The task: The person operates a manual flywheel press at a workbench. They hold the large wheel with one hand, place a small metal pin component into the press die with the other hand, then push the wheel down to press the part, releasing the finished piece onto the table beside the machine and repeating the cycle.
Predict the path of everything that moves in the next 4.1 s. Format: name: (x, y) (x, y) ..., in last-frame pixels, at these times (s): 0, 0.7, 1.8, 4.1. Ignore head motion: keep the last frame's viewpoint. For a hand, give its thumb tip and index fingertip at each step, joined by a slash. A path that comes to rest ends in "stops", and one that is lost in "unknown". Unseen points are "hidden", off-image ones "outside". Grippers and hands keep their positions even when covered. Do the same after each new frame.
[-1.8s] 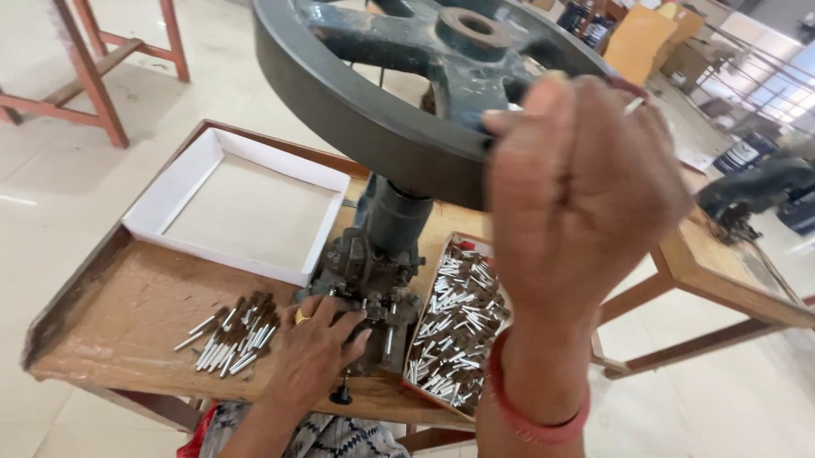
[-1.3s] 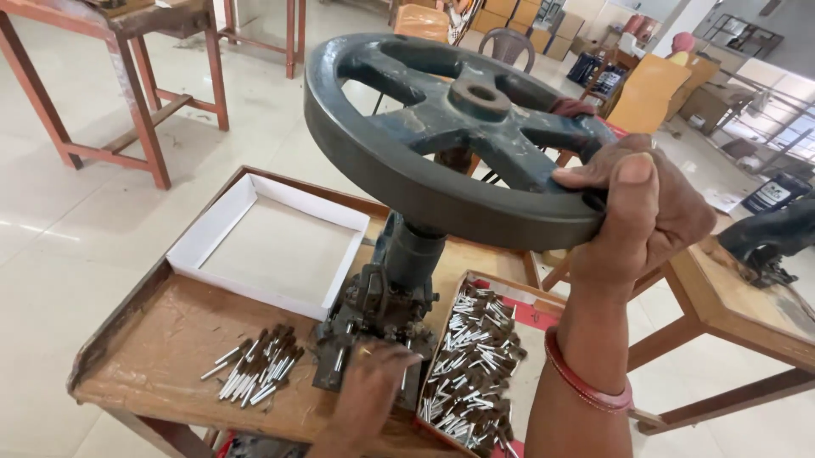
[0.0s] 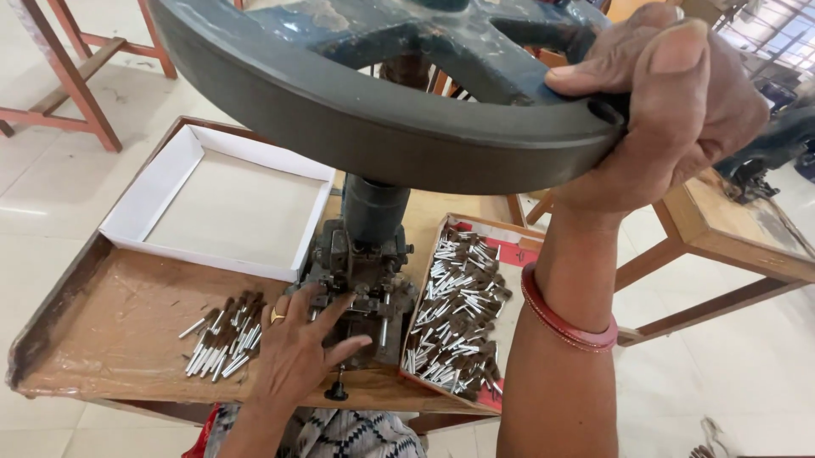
large blue-grey press flywheel: (418, 32) (398, 17) outside (460, 8)
left hand: (368, 343)/(348, 293) (361, 321)/(350, 314) (273, 426)/(260, 408) (289, 436)/outside
right hand: (693, 61)/(607, 82) (284, 42)/(333, 119) (661, 37)/(558, 69) (520, 104)/(478, 129)

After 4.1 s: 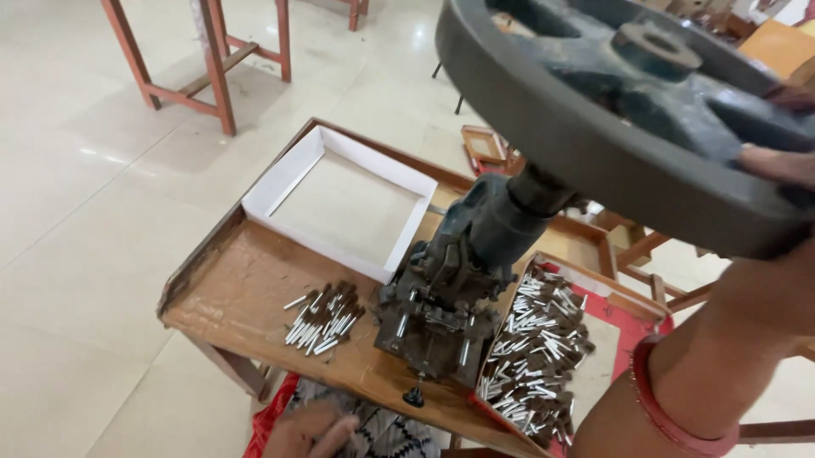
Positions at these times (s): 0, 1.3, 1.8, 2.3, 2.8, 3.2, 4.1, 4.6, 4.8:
large blue-grey press flywheel: (647, 76) (636, 109) (672, 86) (645, 79) (631, 75) (648, 86) (662, 93) (619, 99) (634, 83)
left hand: (349, 421)/(329, 441) (439, 370)/(436, 314) (433, 339)/(434, 319) (498, 381)/(499, 364) (280, 326)/(275, 320) (421, 329)/(411, 323) (437, 344)/(430, 326) (492, 384)/(493, 364) (325, 312)/(317, 309)
right hand: (690, 167)/(630, 181) outside/(795, 175) (541, 78)/(552, 126) unknown

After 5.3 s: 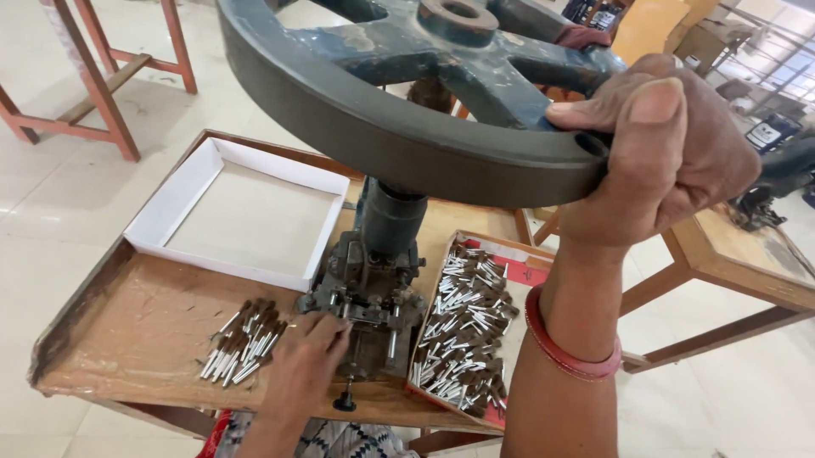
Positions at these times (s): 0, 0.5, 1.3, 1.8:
large blue-grey press flywheel: (451, 45) (459, 44) (439, 43) (454, 28)
left hand: (344, 333)/(341, 322) (379, 340)/(355, 306) (372, 330)/(364, 318) (376, 319)/(379, 307)
right hand: (662, 95)/(589, 108) (670, 84)/(586, 101) (370, 75)/(384, 100) (623, 94)/(544, 131)

